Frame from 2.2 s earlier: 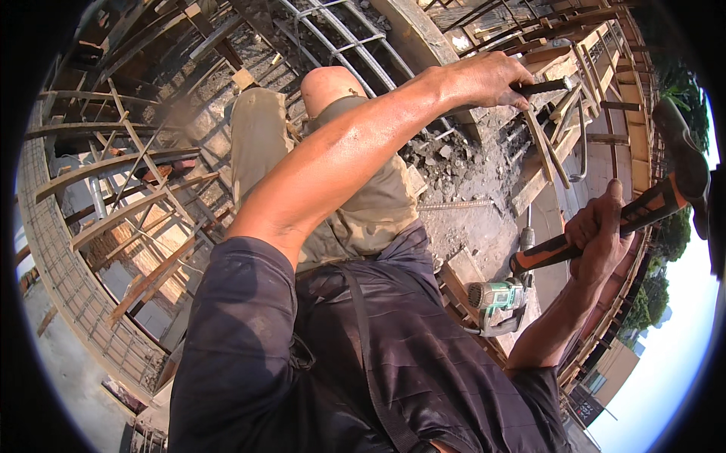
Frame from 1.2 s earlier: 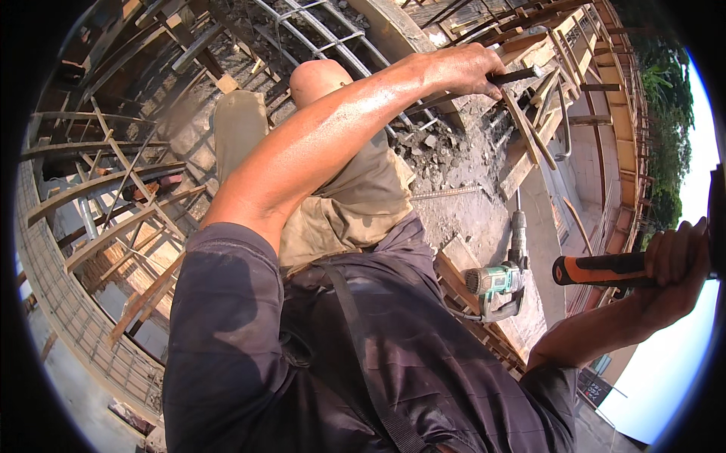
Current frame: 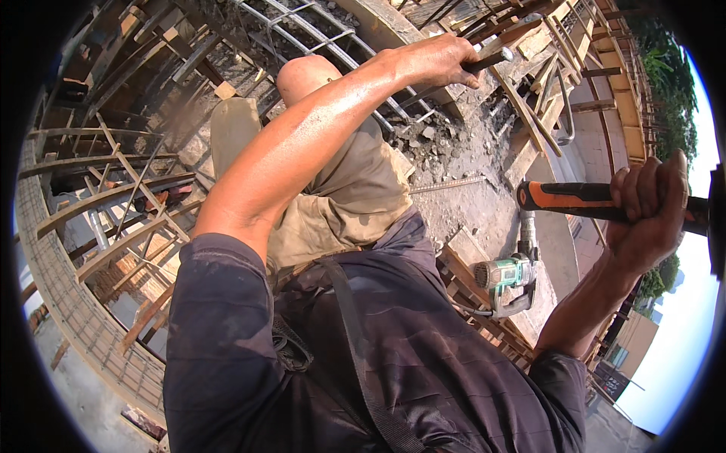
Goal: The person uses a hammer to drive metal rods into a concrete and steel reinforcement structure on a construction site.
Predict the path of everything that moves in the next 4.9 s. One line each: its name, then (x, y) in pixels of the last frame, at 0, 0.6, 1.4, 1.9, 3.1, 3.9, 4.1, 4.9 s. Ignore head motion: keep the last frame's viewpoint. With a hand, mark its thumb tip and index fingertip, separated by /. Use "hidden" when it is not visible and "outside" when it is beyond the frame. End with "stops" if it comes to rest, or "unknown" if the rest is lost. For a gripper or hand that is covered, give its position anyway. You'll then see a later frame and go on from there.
hammer with orange and black handle: (624, 202) (620, 185) (566, 160) (533, 154) (538, 155) (611, 151) (640, 171) (523, 173)
long steel chisel rod: (454, 75) (452, 77) (449, 79) (451, 81) (444, 77) (446, 80) (447, 76) (438, 88)
left hand: (484, 89)/(475, 75) (475, 92)/(471, 75) (469, 93)/(463, 81) (470, 92)/(461, 79) (463, 90)/(452, 77) (465, 91)/(452, 76) (467, 90)/(459, 76) (457, 101)/(453, 90)
right hand: (671, 169)/(660, 196) (608, 141)/(606, 166) (548, 167)/(566, 189) (507, 162)/(525, 183) (516, 157)/(532, 178) (582, 165)/(590, 188) (693, 154)/(673, 168) (496, 183)/(507, 202)

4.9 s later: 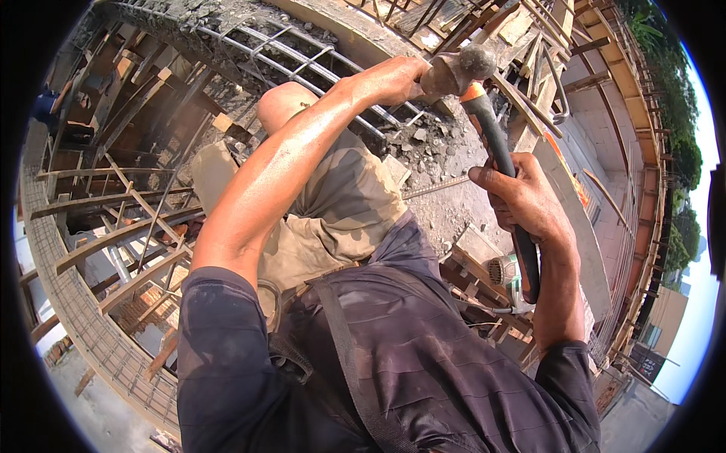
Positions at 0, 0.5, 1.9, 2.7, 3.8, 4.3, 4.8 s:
hammer with orange and black handle: (499, 153) (517, 124) (430, 217) (415, 202) (409, 189) (411, 190) (420, 197)
long steel chisel rod: (408, 88) (409, 87) (381, 41) outside (369, 72) (380, 73) (386, 75)
left hand: (428, 97)/(424, 87) (430, 96)/(419, 87) (406, 3)/(389, 27) outside (389, 45)/(371, 58) (400, 53)/(381, 65) (411, 59)/(398, 72)
right hand: (471, 169)/(488, 187) (508, 143)/(516, 165) (419, 227)/(428, 236) (408, 221)/(416, 228) (405, 215)/(411, 217) (407, 217)/(412, 221) (414, 218)/(419, 226)

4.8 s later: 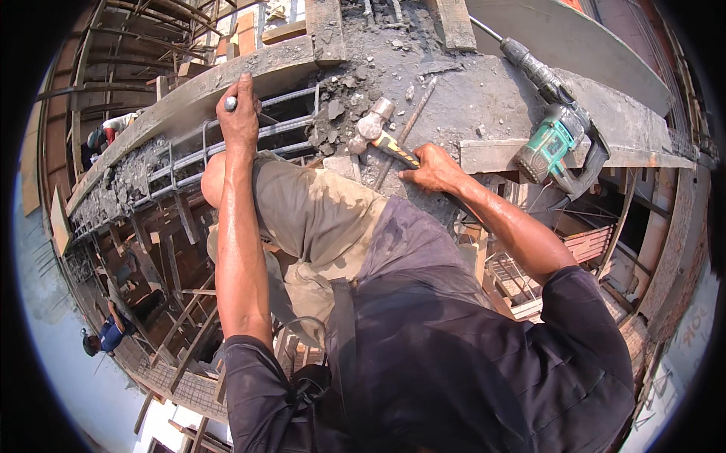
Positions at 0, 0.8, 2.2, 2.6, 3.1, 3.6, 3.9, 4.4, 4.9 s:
hammer with orange and black handle: (397, 149) (418, 144) (418, 146) (419, 148) (415, 151) (416, 150) (418, 146) (414, 143) (282, 46)
long steel chisel rod: (247, 110) (272, 97) (270, 97) (187, 137) (117, 186) (111, 188) (186, 124) (169, 124) (235, 74)
left hand: (248, 74)/(254, 94) (269, 57)/(274, 60) (242, 56)/(263, 63) (96, 84)/(136, 99) unknown
right hand: (406, 176)/(420, 175) (413, 166)/(426, 169) (416, 163)/(425, 169) (415, 166)/(426, 172) (413, 170)/(424, 176) (418, 168)/(429, 173) (414, 167)/(424, 172) (408, 156)/(418, 158) (262, 72)/(284, 71)

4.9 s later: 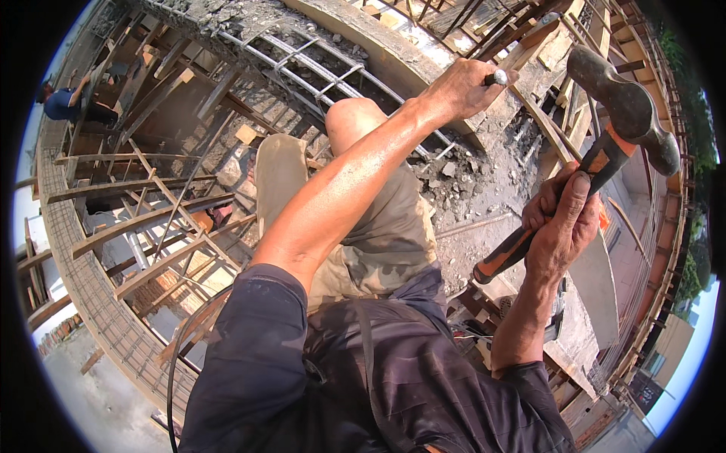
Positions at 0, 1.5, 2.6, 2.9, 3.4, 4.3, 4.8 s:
hammer with orange and black handle: (584, 181) (518, 229) (562, 123) (588, 155) (577, 161) (526, 135) (562, 125)
long steel chisel rod: (467, 91) (349, 35) (451, 62) (440, 66) (436, 67) (436, 79) (437, 73)
left hand: (511, 87)/(498, 86) outside/(346, 4) (507, 57)/(489, 59) (490, 62)/(462, 58) (490, 73)/(464, 62) (478, 82)/(462, 75) (476, 78)/(451, 72)
right hand: (574, 177)/(558, 174) (512, 226)/(507, 251) (560, 92)/(541, 116) (603, 100)/(582, 132) (600, 88)/(579, 125) (516, 94)/(516, 117) (544, 97)/(532, 113)

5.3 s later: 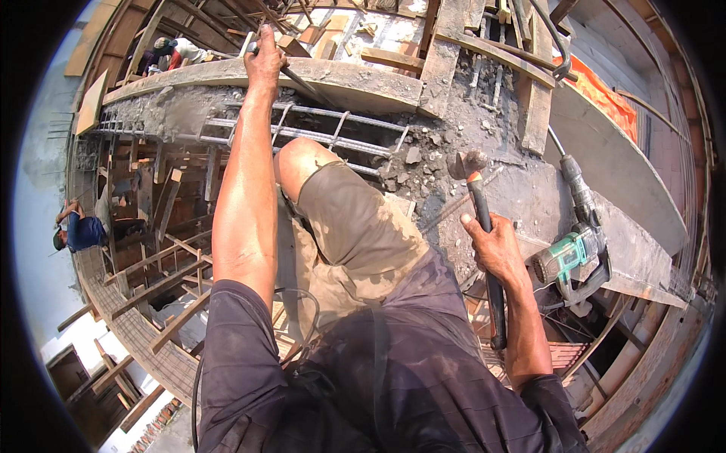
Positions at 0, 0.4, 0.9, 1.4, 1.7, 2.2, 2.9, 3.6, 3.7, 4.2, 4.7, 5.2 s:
hammer with orange and black handle: (482, 215) (477, 239) (473, 227) (476, 228) (505, 218) (562, 201) (526, 208) (547, 222) (553, 224) (531, 236) (491, 232) (463, 224)
long steel chisel rod: (295, 78) (290, 80) (262, 75) (369, 88) (415, 107) (411, 106) (426, 109) (447, 120) (440, 122) (264, 176) (260, 195) (187, 236)
left hand: (264, 28)/(268, 48) (265, 35)/(279, 55) (221, 3)/(244, 29) (444, 27)/(438, 54) (504, 78)/(492, 91) (483, 84)/(476, 90) (487, 109)/(480, 101) (503, 135)/(500, 124) (504, 128)/(496, 120) outside/(221, 68) (170, 113)/(208, 156) (71, 258)/(101, 269)
right hand: (461, 217)/(474, 239) (459, 240)/(470, 258) (457, 229)/(470, 247) (461, 229)/(474, 246) (484, 219)/(498, 241) (534, 168)/(531, 206) (511, 191)/(527, 229) (527, 212)/(541, 241) (535, 214)/(547, 244) (508, 225)/(522, 250) (467, 226)/(490, 249) (440, 225)/(464, 241)

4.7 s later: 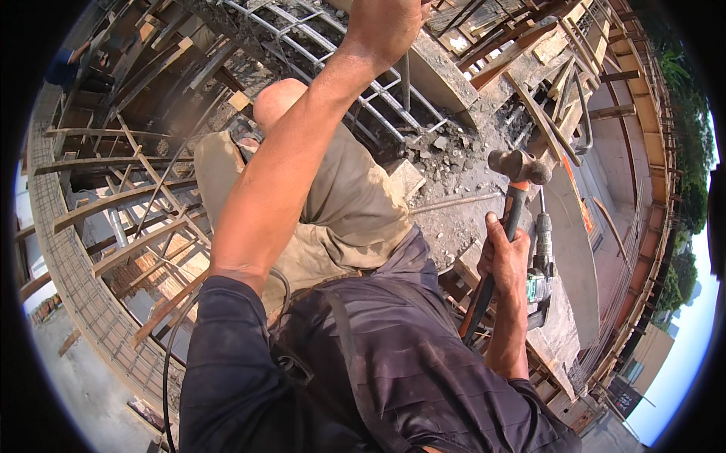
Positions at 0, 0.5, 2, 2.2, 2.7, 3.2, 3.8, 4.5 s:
hammer with orange and black handle: (507, 226) (483, 212) hidden hidden hidden hidden hidden hidden
long steel chisel rod: (405, 62) (274, 38) (236, 76) (246, 86) (252, 79) (245, 84) (250, 84) (278, 82)
right hand: (490, 213)/(499, 242) (463, 204)/(474, 228) (446, 225)/(451, 242) (456, 233)/(460, 250) (472, 230)/(475, 247) (482, 214)/(484, 233) (472, 222)/(475, 240) (482, 231)/(483, 250)

